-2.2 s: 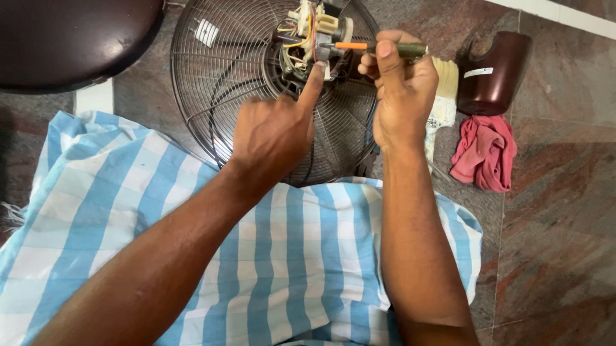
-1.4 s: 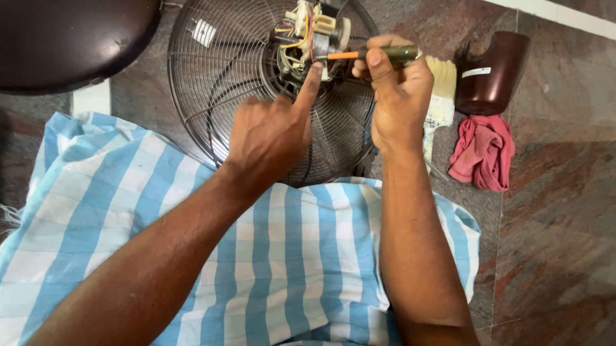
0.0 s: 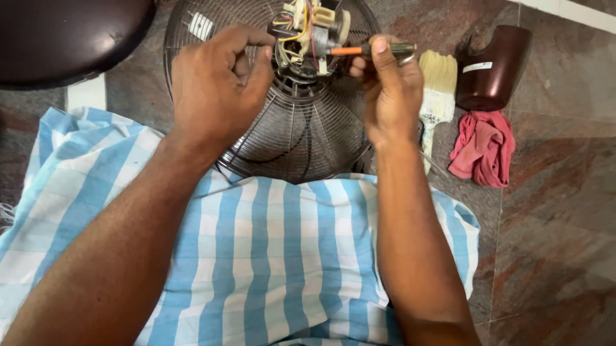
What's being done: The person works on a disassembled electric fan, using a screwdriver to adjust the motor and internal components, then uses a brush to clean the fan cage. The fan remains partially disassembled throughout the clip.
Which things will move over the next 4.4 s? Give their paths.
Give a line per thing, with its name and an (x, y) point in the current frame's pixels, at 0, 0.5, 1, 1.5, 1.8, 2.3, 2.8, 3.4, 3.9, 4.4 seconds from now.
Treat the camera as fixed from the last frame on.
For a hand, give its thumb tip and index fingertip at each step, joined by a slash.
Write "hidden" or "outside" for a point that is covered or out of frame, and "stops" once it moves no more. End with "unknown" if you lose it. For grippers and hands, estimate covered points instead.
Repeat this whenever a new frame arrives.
screwdriver with green handle and orange shaft: (369, 50) (387, 51) (379, 58) (390, 56) (397, 53) (369, 50) (368, 53) (391, 43) stops
left hand: (266, 51)/(267, 47) (276, 54)/(270, 57) (295, 70)/(300, 70) (194, 19)/(184, 16) outside outside/(137, 20) (183, 13)/(178, 9) (191, 32)/(184, 21) (197, 41)/(195, 33) (223, 36)/(219, 29)
right hand: (380, 44)/(375, 43) (400, 41)/(395, 40) (401, 47)/(389, 48) (407, 46)/(403, 47) (410, 48)/(409, 43) (376, 50)/(378, 37) (380, 47)/(373, 44) (392, 47)/(395, 28) (400, 45)/(397, 29) (397, 48)/(398, 35)

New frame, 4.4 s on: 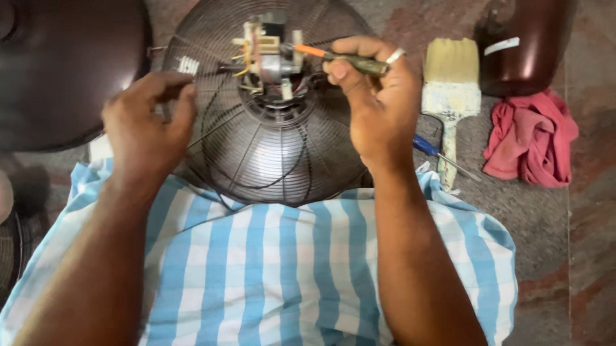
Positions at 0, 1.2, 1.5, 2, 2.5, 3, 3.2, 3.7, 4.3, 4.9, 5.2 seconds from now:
right hand: (337, 63)/(341, 48) (339, 58)/(342, 46) (336, 60)/(336, 47) (337, 60)/(336, 48) (336, 59)/(338, 45) (338, 62)/(338, 49) (344, 62)/(343, 52) (353, 53)/(354, 42) (344, 46)/(344, 43) (340, 52)/(339, 53) (367, 43)/(357, 52)

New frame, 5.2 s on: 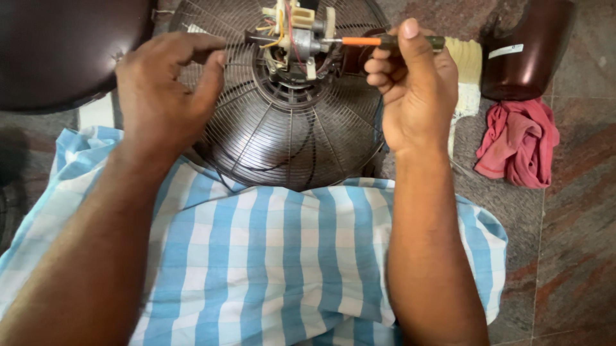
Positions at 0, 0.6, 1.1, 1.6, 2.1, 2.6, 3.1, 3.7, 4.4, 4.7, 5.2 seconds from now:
screwdriver with green handle and orange shaft: (385, 42) (329, 84) (353, 75) (362, 69) (364, 66) (375, 55) (465, 52) hidden hidden hidden hidden
left hand: (217, 56)/(218, 51) (284, 103)/(277, 83) (144, 50)/(131, 53) (85, 40)/(73, 41) (64, 47)/(55, 32) (178, 45)/(165, 22) (258, 133)/(245, 114) (275, 186)/(276, 147) (287, 184)/(278, 150) (276, 178)/(273, 146) (262, 157)/(260, 117)
right hand: (416, 29)/(398, 38) (336, 73)/(338, 80) (362, 65)/(361, 72) (372, 58)/(372, 66) (371, 52)/(374, 65) (384, 46)/(378, 49) (459, 34)/(445, 52) (375, 77)/(393, 37) (372, 79)/(403, 44) (370, 84)/(403, 49) (363, 91)/(396, 64)

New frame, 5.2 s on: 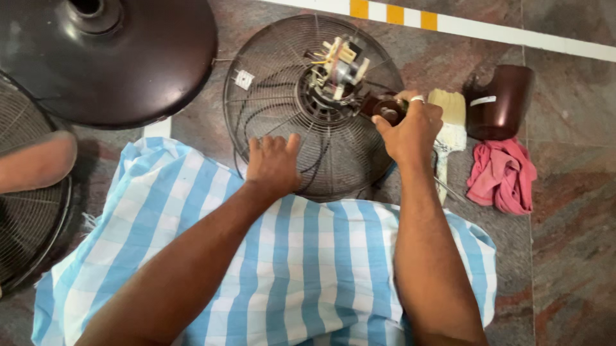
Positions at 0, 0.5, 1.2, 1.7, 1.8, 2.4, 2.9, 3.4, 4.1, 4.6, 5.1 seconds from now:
screwdriver with green handle and orange shaft: hidden (407, 117) (364, 135) (352, 147) (350, 148) (370, 136) (358, 122) (367, 116) (388, 97) (359, 101) (355, 101)
fan motor with attached wire cage: (322, 98) (329, 94) (310, 92) (314, 94) (314, 94) (313, 99) stops
left hand: (290, 169)/(291, 136) (278, 145)/(283, 120) (240, 119)/(242, 93) (232, 98)/(229, 84) (235, 97)/(229, 84) (300, 113)/(299, 110) (318, 110)/(302, 117) (312, 108)/(314, 117) (313, 119)/(319, 116) (314, 118)/(320, 116) (311, 112)/(316, 103)
right hand: (374, 120)/(399, 102) (372, 129)/(400, 112) (341, 145)/(364, 131) (334, 150)/(352, 139) (332, 151)/(350, 139) (355, 133)/(363, 129) (344, 120)/(350, 123) (352, 113)/(358, 114) (400, 82)/(388, 92) (367, 96)/(366, 93) (364, 96)/(362, 94)

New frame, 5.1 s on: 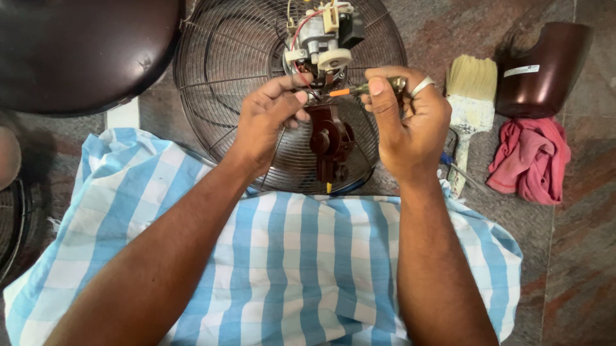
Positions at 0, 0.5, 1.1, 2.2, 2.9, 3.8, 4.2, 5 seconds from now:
screwdriver with green handle and orange shaft: (363, 88) (363, 91) (358, 94) (397, 104) (378, 84) (369, 88) stops
fan motor with attached wire cage: (304, 75) (304, 75) (304, 75) (304, 75) (307, 76) (315, 69) stops
left hand: (304, 96)/(310, 81) (300, 86)/(312, 80) (305, 78)/(312, 76) (292, 60)/(283, 66) (325, 82)/outside (339, 72)/outside (335, 71)/outside (321, 72)/outside
right hand: (376, 83)/(372, 78) (375, 86)/(372, 80) (370, 86)/(368, 82) (421, 70)/(406, 83) (352, 75)/(360, 56) (352, 75)/(358, 67) (351, 76)/(357, 68) (349, 80)/(354, 71)

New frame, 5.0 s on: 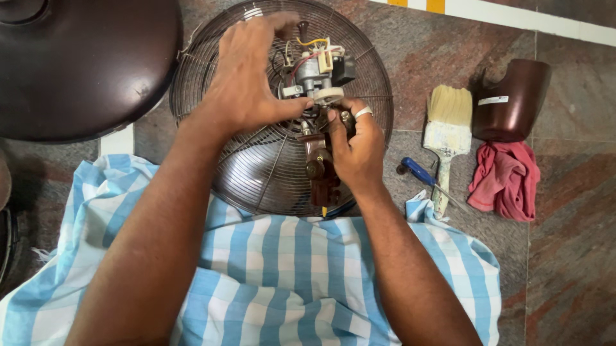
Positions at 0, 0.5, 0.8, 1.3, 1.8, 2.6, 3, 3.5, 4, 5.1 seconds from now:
left hand: (305, 105)/(288, 20) (303, 101)/(283, 51) (300, 101)/(284, 58) (302, 99)/(283, 59) (294, 94)/(283, 59) (283, 33)/(281, 8) (294, 41)/outside (290, 44)/outside (295, 90)/outside (289, 83)/outside

